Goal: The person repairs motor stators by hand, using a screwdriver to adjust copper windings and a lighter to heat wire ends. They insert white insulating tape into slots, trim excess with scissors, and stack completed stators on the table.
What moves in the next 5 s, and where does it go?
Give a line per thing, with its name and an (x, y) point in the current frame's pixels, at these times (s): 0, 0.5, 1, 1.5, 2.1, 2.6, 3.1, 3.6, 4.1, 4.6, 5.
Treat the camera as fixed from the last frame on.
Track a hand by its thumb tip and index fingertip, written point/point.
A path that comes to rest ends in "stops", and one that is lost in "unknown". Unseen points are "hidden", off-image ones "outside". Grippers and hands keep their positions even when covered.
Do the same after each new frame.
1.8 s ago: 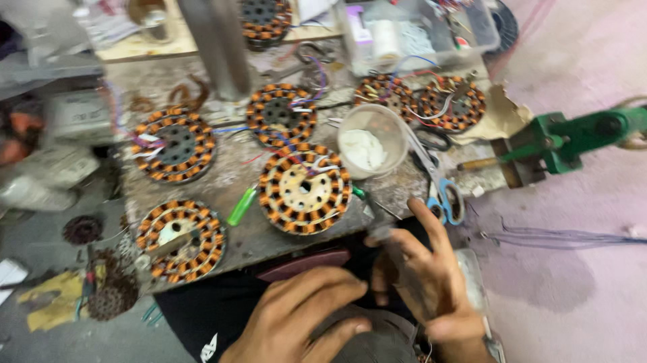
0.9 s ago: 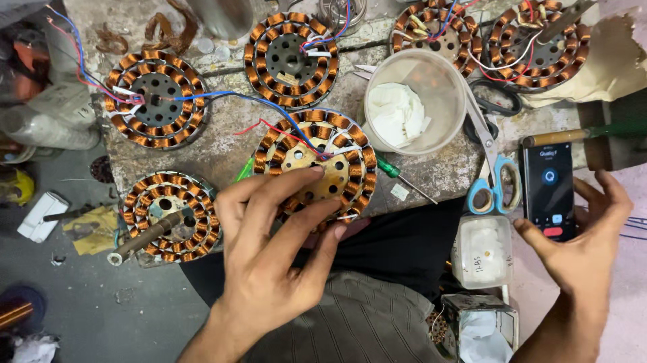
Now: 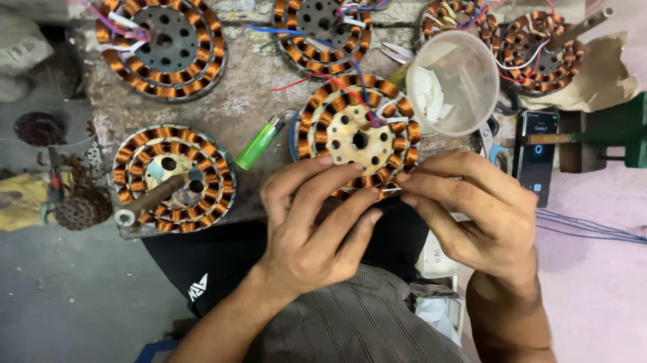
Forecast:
copper-wound stator with brass-coloured centre: (358, 138) (347, 133) (345, 136) (346, 133) (348, 131) (353, 130) (358, 133) (355, 134) stops
short white insulating piece: (390, 190) (381, 189) (380, 189) (380, 190) (377, 190) (378, 188) (386, 191) (383, 188) (381, 188) (377, 188) (376, 189)
left hand: (373, 211)/(371, 194) (368, 198)/(360, 183) (363, 195)/(355, 181) (363, 191)/(358, 178) (370, 193)/(362, 180) (370, 193)/(364, 181) (370, 194)/(370, 183) (366, 200)/(362, 189) (354, 205)/(367, 194) (342, 202)/(369, 197) (351, 203)/(370, 194)
right hand: (402, 196)/(412, 175) (384, 185)/(397, 173) (384, 186)/(394, 174) (385, 186)/(395, 177) (379, 185)/(388, 174) (382, 190)/(397, 173) (382, 200)/(399, 173) (395, 189)/(401, 179) (390, 190)/(396, 177) (386, 185)/(394, 177) (387, 189)/(390, 177)

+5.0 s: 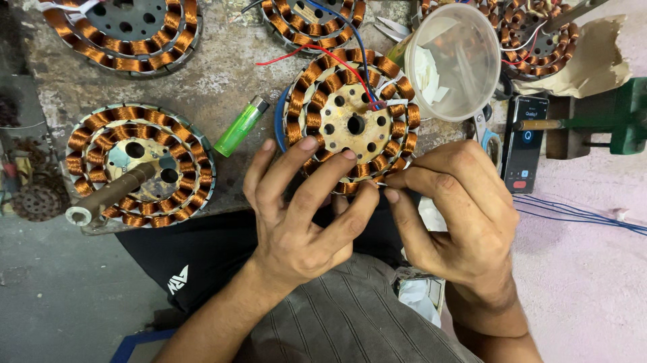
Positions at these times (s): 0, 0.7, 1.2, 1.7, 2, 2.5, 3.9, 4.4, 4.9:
copper-wound stator with brass-coloured centre: (353, 122) (350, 120) (351, 119) (350, 120) (353, 118) (367, 121) stops
short white insulating piece: (381, 185) (376, 183) hidden hidden hidden (394, 189) (392, 193) (390, 192) hidden
left hand: (351, 198)/(374, 189) (350, 195)/(362, 181) (342, 196)/(358, 171) (345, 199)/(359, 174) (368, 193)/(363, 168) (376, 211)/(384, 184) (379, 192)/(386, 185) (374, 191)/(385, 182) (386, 195)/(386, 185)
right hand: (393, 184)/(400, 173) (388, 185)/(396, 177) (385, 185)/(391, 173) (385, 182)/(394, 171) (387, 185)/(394, 173) (394, 204)/(427, 164) (423, 196)/(449, 181) (450, 169)/(464, 160) (485, 182)/(501, 170)

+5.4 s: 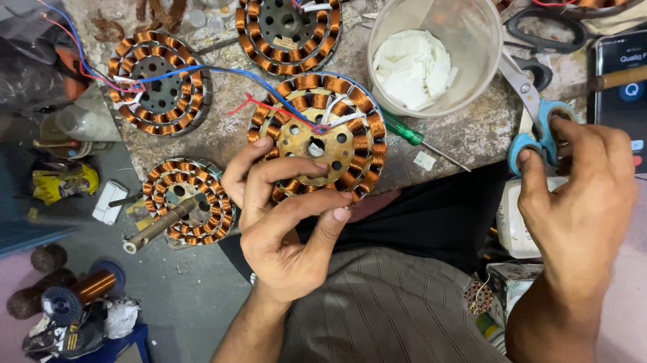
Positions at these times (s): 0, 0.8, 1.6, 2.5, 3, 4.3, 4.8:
copper-wound stator with brass-coloured centre: (316, 142) (317, 149) (301, 159) (305, 154) (308, 156) (297, 149) (298, 151)
left hand: (350, 207)/(344, 199) (340, 210)/(340, 199) (321, 225)/(306, 199) (321, 213)/(310, 204) (307, 220)/(304, 200) stops
right hand: (530, 160)/(555, 133) (473, 196)/(488, 185) (350, 210)/(340, 198) (348, 213)/(338, 200) (344, 214)/(338, 203) (335, 203)/(326, 185) (344, 202)/(336, 174)

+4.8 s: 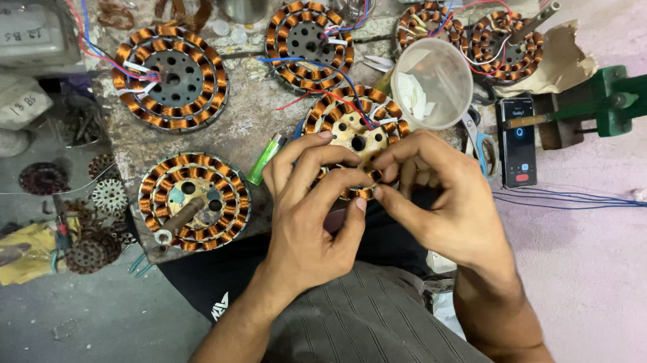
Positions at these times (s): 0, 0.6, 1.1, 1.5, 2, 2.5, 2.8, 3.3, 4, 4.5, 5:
copper-wound stator with brass-coloured centre: (357, 141) (362, 143) (387, 146) (388, 147) (389, 141) (379, 146) (378, 144) (377, 143) (375, 144) (376, 142) (378, 139)
green-handled screwdriver: (421, 158) (421, 158) (421, 158) (426, 161) (517, 192) (482, 214) (473, 219) (459, 228) (465, 217) (462, 220) (460, 223)
left hand: (359, 202)/(365, 183) (363, 205)/(373, 195) (393, 209)/(376, 164) (391, 205)/(330, 97) (412, 185)/(387, 181) (403, 189)/(406, 171) (402, 192)/(404, 173) (400, 191)/(402, 170) (404, 193)/(400, 172) (402, 189)/(399, 172) (404, 186)/(401, 172)
right hand: (381, 191)/(383, 164) (387, 192)/(392, 168) (434, 159)/(445, 148) (432, 166)/(436, 154) (492, 192)/(523, 176) (436, 198)/(524, 196) (434, 198)/(510, 211) (424, 198)/(491, 215) (435, 199)/(501, 210) (432, 199)/(495, 207) (431, 196)/(501, 210)

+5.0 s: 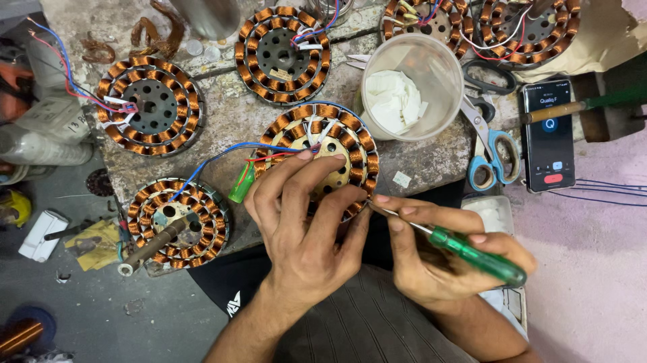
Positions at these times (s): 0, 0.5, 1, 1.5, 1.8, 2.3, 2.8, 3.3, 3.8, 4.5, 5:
copper-wound stator with brass-coloured centre: (319, 162) (320, 163) (318, 161) (321, 166) (324, 164) (23, 282) (63, 120) (123, 108) (133, 108) stops
copper-wound stator with grey steel centre: (282, 54) (282, 54) (282, 54) (282, 54) (282, 54) (282, 54) (282, 54) (282, 54) (282, 54) (270, 52) (241, 34)
green-handled screwdriver: (445, 240) (444, 245) (478, 256) (411, 152) (401, 151) stops
left hand: (366, 206)/(355, 192) (364, 207)/(355, 193) (370, 217)/(362, 201) (377, 217)/(295, 120) (373, 208)/(322, 130) unknown
right hand: (400, 215)/(469, 234) (398, 216)/(469, 239) (419, 225)/(464, 234) (424, 165)/(419, 148) (414, 190)/(419, 172) (388, 230)/(388, 220) (385, 234)/(380, 223) (386, 228)/(385, 222) (387, 229)/(387, 224) (391, 225)/(392, 218) (441, 188)/(445, 179)

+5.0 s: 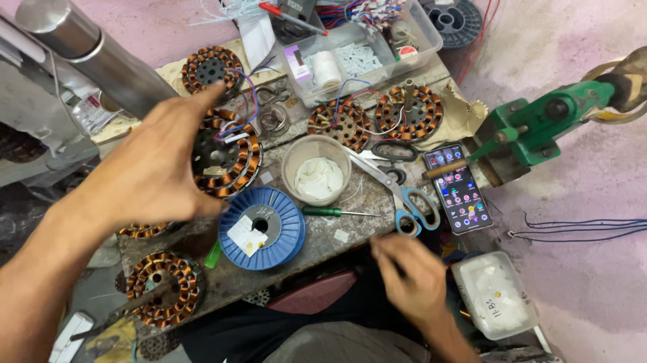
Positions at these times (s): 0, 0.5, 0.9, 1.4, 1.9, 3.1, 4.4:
copper-wound stator with grey steel centre: (217, 154) (248, 221) (253, 241) (268, 240) stops
blue-handled scissors: (402, 193) (402, 193) (402, 193) (402, 193) (402, 193) (424, 220) (376, 336)
thin white insulating strip: hidden hidden (367, 222) (345, 332) (344, 343) (344, 306) (351, 305)
left hand: (218, 205)/(211, 77) (261, 266)/(208, 165) (267, 286)/(221, 193) (335, 343)/(329, 315) (324, 345)/(336, 326) (332, 303)/(333, 296) (336, 324)/(333, 309)
right hand: (380, 251)/(379, 243) (358, 206)/(348, 196) (368, 232)/(367, 216) (352, 329)/(364, 315) (354, 333)/(357, 324) (428, 249)/(437, 225) outside/(376, 359)

